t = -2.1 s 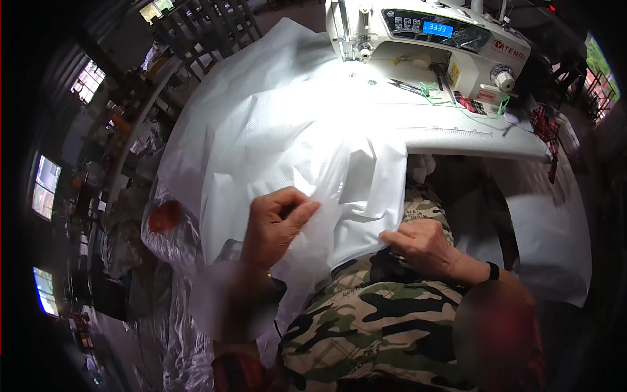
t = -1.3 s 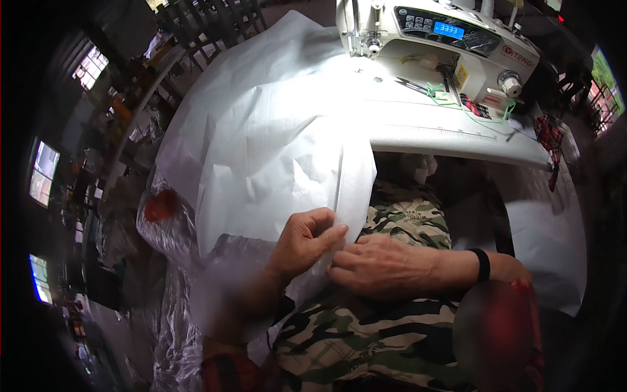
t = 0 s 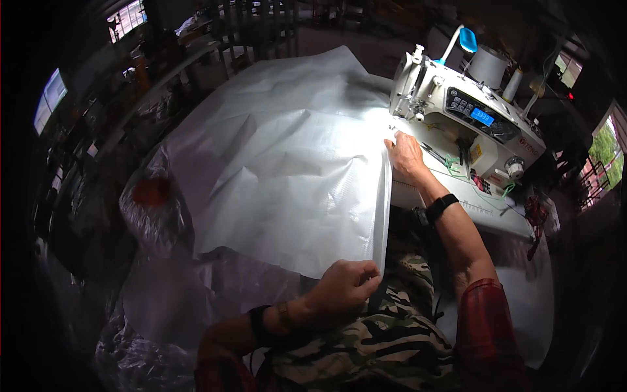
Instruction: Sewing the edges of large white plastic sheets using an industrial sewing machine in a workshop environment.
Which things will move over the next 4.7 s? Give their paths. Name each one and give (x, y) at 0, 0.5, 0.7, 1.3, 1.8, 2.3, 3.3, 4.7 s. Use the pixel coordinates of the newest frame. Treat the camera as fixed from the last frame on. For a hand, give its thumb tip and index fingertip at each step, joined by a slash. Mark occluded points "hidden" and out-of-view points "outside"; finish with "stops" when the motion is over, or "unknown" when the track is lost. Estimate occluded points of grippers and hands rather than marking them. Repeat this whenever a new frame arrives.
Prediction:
large white plastic sheet with clear liner: (289, 169) (274, 180) (290, 172) (291, 177) (286, 168) (288, 165) (311, 139) (316, 155)
left hand: (379, 278)/(373, 282) (388, 273)/(381, 272) (402, 278)/(396, 275) (404, 278)/(399, 276) (395, 265)/(388, 263) (393, 243)/(385, 244) (387, 205)/(379, 214) (363, 237)/(357, 229)
right hand: (387, 142)/(397, 142) (369, 140)/(382, 135) (385, 138)/(398, 139) (394, 155)/(394, 155) (391, 160)/(391, 160) (395, 159)/(396, 160) (393, 162)/(391, 171) (376, 218)/(369, 216)

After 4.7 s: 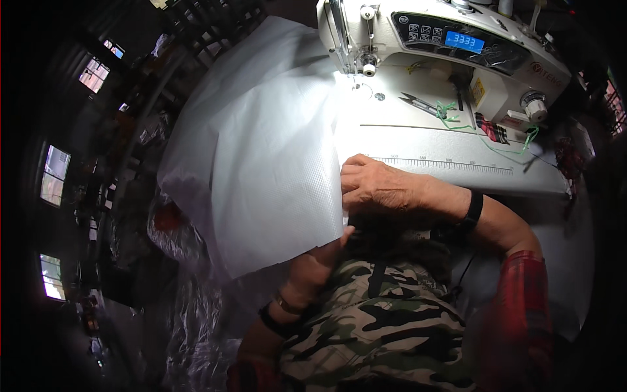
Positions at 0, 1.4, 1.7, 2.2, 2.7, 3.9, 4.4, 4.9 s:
large white plastic sheet with clear liner: (265, 157) (252, 138) (252, 140) (269, 133) (272, 127) (265, 134) (254, 136) (262, 159)
left hand: (341, 232)/(334, 223) (327, 220)/(316, 214) (328, 227)/(319, 217) (344, 199)/(339, 185) (315, 185)/(311, 169) (338, 126)/(341, 116) (341, 119)/(342, 115) (185, 103)/(189, 90)
right hand: (353, 207)/(346, 206) (347, 147)/(356, 121) (343, 139)/(350, 112) (346, 140)/(361, 116) (348, 130)/(359, 111) (361, 124)/(353, 120) (358, 122)/(352, 112) (372, 118)/(367, 107)

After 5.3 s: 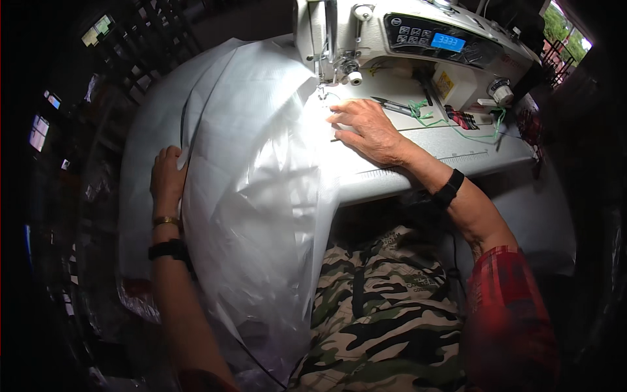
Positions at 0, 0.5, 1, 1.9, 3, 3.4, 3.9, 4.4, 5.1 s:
large white plastic sheet with clear liner: (235, 191) (227, 196) (237, 241) (214, 224) (243, 245) (248, 254) (258, 244) (256, 232) (239, 224)
left hand: (184, 158)/(179, 151) (171, 189)/(167, 193) (196, 310)/(191, 310) (207, 291)/(197, 278) (345, 308)/(335, 291) (186, 308)/(186, 309) (281, 322)/(275, 309) (307, 284)/(300, 267) (316, 259)/(316, 244)
right hand: (340, 134)/(331, 121) (329, 134)/(324, 131) (348, 134)/(338, 129) (323, 290)/(301, 282) (389, 302)/(393, 293) (386, 309)/(403, 294) (417, 296)/(439, 287) (423, 291)/(437, 287) (402, 287)/(405, 280)

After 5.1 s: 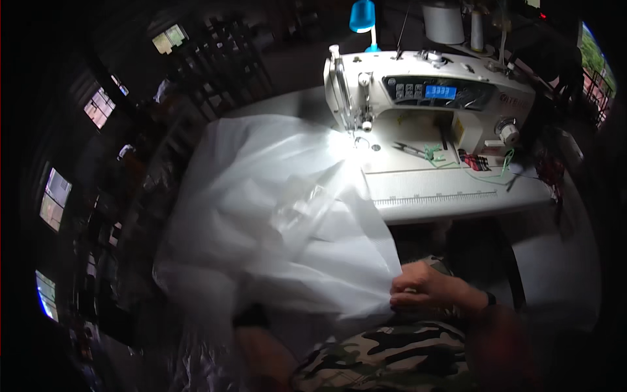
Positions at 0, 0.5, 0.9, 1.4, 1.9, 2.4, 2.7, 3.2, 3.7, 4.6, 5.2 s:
large white plastic sheet with clear liner: (279, 220) (259, 233) (282, 219) (277, 227) (280, 230) (297, 218) (278, 236) (284, 233) (275, 260) (260, 247) (270, 234)
left hand: (333, 265)/(338, 255) (316, 285)/(318, 276) (305, 295)/(306, 286) (289, 254)/(298, 241) (361, 239)/(365, 229) (286, 324)/(281, 314) (208, 293)/(203, 284) (284, 285)/(278, 272) (278, 285)/(270, 271) (258, 275)/(254, 253) (195, 248)/(197, 210)
right hand: (393, 297)/(399, 294) (365, 304)/(368, 300) (381, 294)/(379, 288) (321, 263)/(315, 268) (327, 198)/(312, 199) (384, 263)/(397, 264) (390, 267)/(403, 270) (395, 260)/(412, 269) (405, 252)/(418, 261) (394, 263)/(407, 266) (343, 172)/(346, 172)

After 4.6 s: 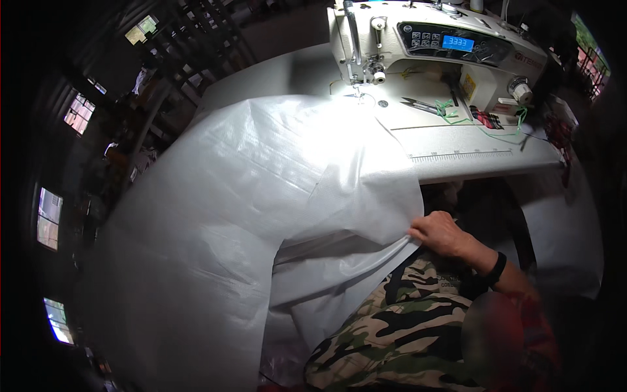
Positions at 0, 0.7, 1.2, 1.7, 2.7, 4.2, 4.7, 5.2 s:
large white plastic sheet with clear liner: (260, 230) (270, 215) (280, 221) (282, 217) (292, 211) (299, 217) (304, 206) (302, 207)
left hand: (261, 261)/(253, 238) (188, 246)/(184, 200) (321, 276)/(309, 238) (258, 303)/(266, 290) (227, 216)/(236, 227) (258, 215)/(261, 215) (368, 253)/(370, 250) (359, 253)/(364, 249)
right hand: (407, 232)/(420, 234) (345, 137)/(346, 137) (383, 286)/(369, 285) (347, 265)/(336, 248) (351, 139)/(345, 148) (390, 211)/(387, 217) (389, 225)/(391, 236) (364, 244)/(370, 236)

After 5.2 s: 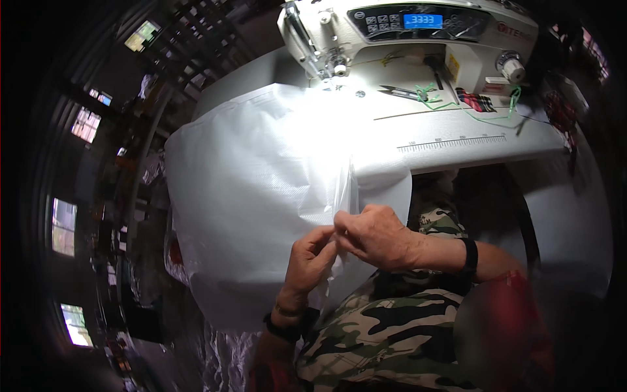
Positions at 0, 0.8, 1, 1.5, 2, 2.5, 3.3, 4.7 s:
large white plastic sheet with clear liner: (279, 201) (279, 199) (278, 199) (266, 199) (259, 188) (247, 184) (238, 208) (236, 210)
left hand: (339, 244)/(344, 240) (343, 217)/(336, 224) (345, 217)/(336, 223) (338, 220)/(337, 224) (298, 209)/(296, 209) (306, 232)/(303, 231) (312, 246)/(314, 218) (311, 227)/(309, 209)
right hand: (340, 237)/(346, 228) (403, 217)/(407, 213) (397, 224)/(409, 226) (339, 260)/(354, 254) (345, 198)/(349, 185) (287, 239)/(292, 234) (345, 116)/(338, 118) (351, 109)/(341, 111)

